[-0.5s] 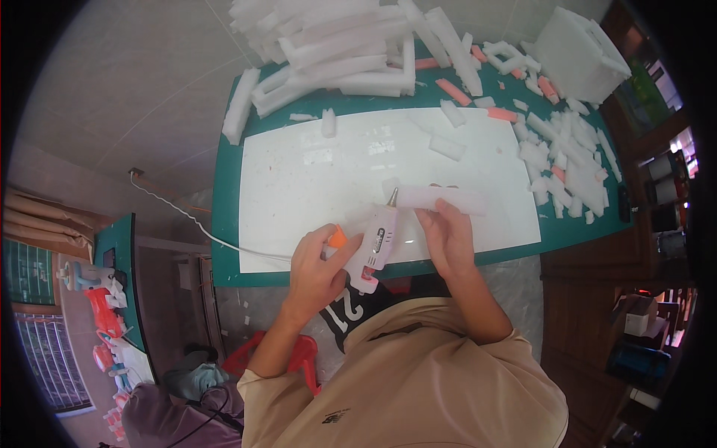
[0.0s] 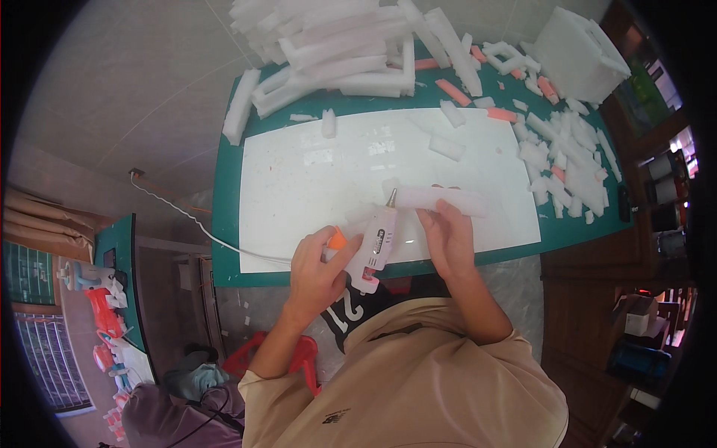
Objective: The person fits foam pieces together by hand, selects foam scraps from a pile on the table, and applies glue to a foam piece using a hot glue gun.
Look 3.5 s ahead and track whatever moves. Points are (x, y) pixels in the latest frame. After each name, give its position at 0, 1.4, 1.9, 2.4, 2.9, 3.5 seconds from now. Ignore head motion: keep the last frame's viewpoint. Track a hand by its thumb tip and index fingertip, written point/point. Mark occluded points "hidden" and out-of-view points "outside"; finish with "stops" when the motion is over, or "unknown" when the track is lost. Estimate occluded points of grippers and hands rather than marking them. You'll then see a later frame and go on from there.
pale pink hot glue gun: (375, 240) (378, 239) (378, 235) (377, 234) (379, 240) (323, 207)
left hand: (336, 267)/(358, 238) (336, 265)/(361, 237) (336, 263)/(360, 233) (336, 261)/(359, 231) (334, 263)/(361, 236) (290, 243)/(307, 210)

